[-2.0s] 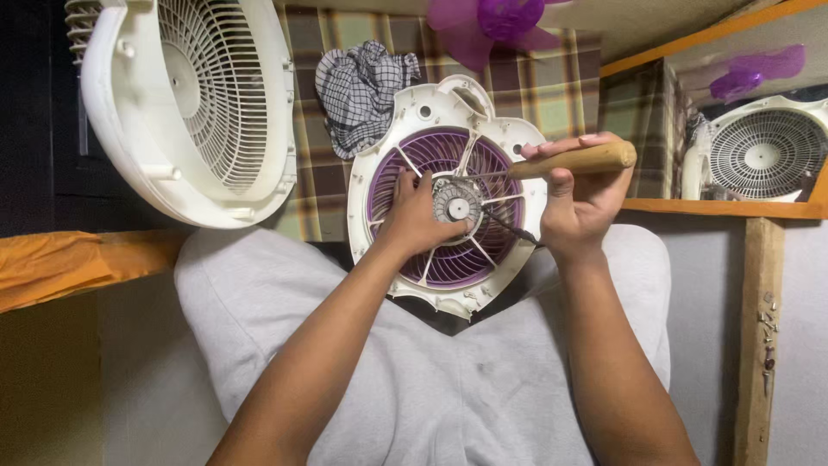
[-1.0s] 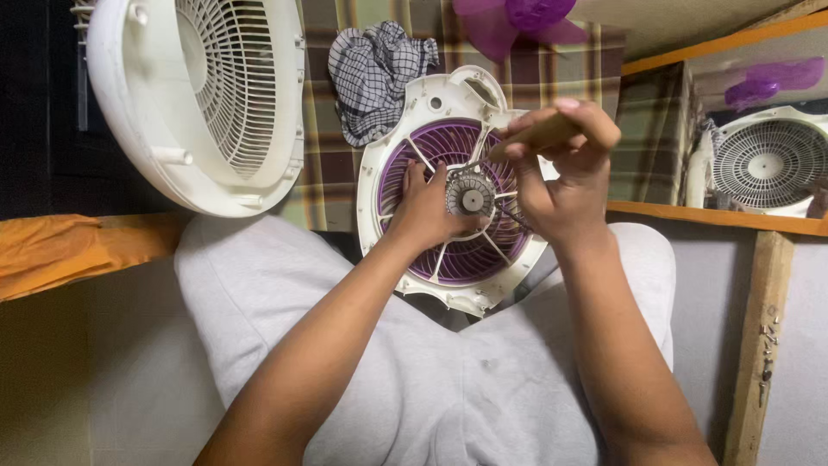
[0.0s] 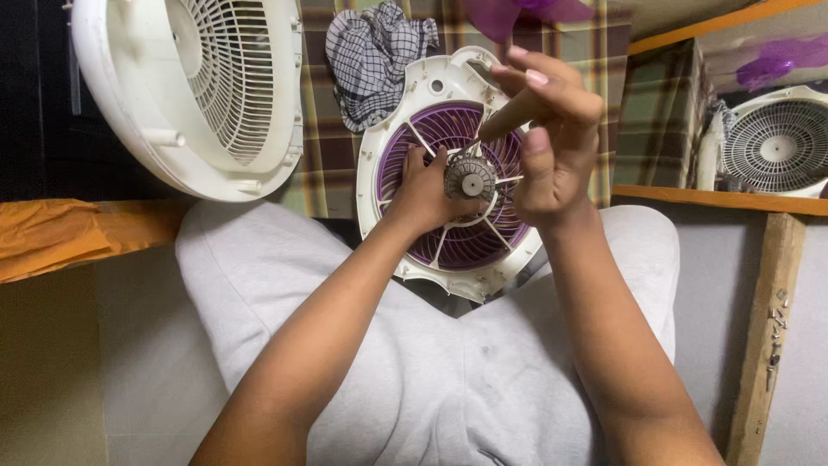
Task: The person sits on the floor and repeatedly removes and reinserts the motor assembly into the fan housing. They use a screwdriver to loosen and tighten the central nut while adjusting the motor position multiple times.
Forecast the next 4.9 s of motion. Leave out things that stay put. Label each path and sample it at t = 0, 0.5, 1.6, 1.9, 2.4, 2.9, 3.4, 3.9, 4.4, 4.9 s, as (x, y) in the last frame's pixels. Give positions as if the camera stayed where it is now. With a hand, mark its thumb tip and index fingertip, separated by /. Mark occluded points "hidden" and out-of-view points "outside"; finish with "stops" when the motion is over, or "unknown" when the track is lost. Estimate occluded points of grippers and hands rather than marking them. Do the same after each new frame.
wooden-handled screwdriver: (505, 119) (505, 121) (509, 144) (511, 145) (527, 132) (509, 120) (515, 117) (519, 115) (529, 124) (543, 121)
left hand: (486, 213)/(437, 147) (486, 210)/(438, 147) (482, 214)/(436, 155) (483, 211)/(437, 156) (470, 201)/(452, 150) (461, 156)/(462, 141) (463, 158)/(468, 140) (439, 165)/(447, 145) (441, 167)/(449, 153) (446, 161)/(450, 154)
right hand: (501, 118)/(528, 86) (538, 111)/(534, 77) (508, 141)/(568, 119) (544, 145)/(547, 111) (509, 126)/(536, 99) (494, 126)/(532, 84) (496, 129)/(549, 76) (503, 122)/(559, 78) (496, 132)/(559, 86) (527, 124)/(598, 76)

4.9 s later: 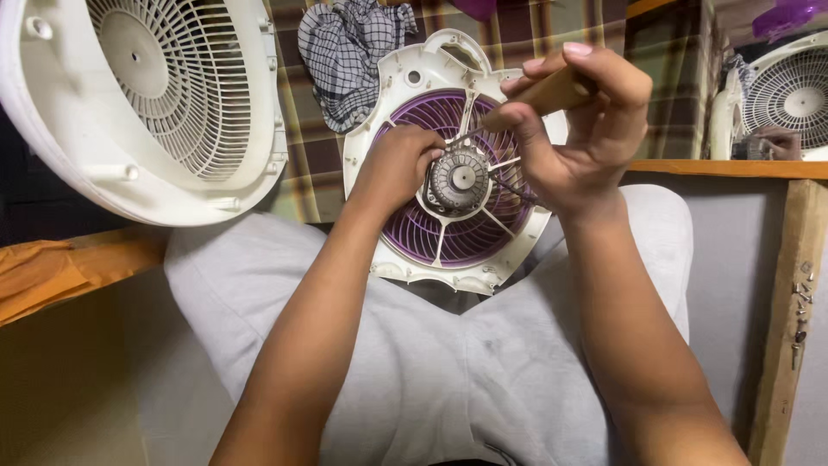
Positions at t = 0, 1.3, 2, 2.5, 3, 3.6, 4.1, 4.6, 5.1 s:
wooden-handled screwdriver: (520, 109) (597, 95) (608, 98) (622, 104) stops
left hand: (438, 153)/(442, 145) (436, 150)/(435, 144) (423, 153)/(430, 147) (426, 157)/(433, 148) (428, 154)/(432, 146) (428, 141)/(426, 137) (426, 148)/(424, 141) (430, 153)/(428, 145) (430, 156)/(427, 149)
right hand: (505, 113)/(576, 54) (624, 79)/(702, 42) (643, 72)/(726, 41) (674, 65)/(738, 43) (667, 65)/(733, 42) (678, 72)/(742, 47) (674, 80)/(734, 51) stops

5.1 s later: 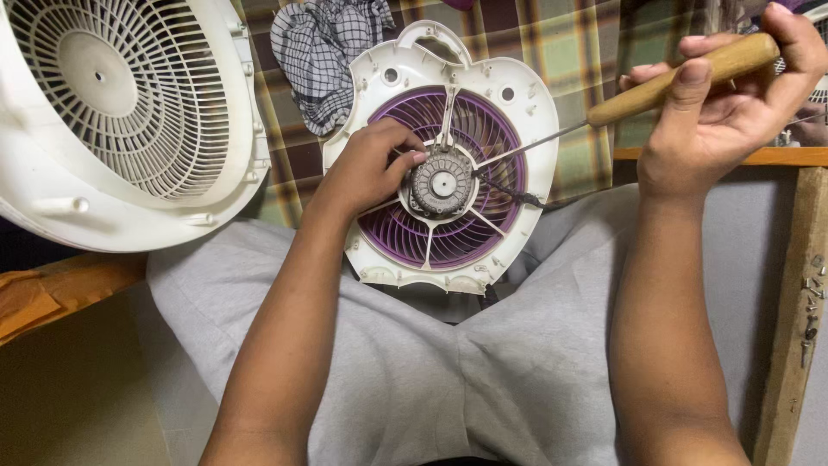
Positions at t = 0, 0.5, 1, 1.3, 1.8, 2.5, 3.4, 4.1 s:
wooden-handled screwdriver: (630, 101) (611, 106) (515, 121) (495, 123) (475, 131) (449, 121) (462, 119) (461, 114)
left hand: (420, 159)/(418, 150) (420, 154)/(417, 147) (408, 146)/(425, 133) (414, 148)/(433, 129) (443, 162)/(450, 133) (447, 145)/(440, 103) (459, 147)/(446, 93) (463, 146)/(460, 100)
right hand: (689, 73)/(764, 34) (664, 81)/(742, 46) (539, 125)/(606, 73) (517, 125)/(583, 64) (485, 142)/(543, 71) (448, 111)/(459, 67) (476, 126)/(500, 57) (445, 128)/(517, 49)

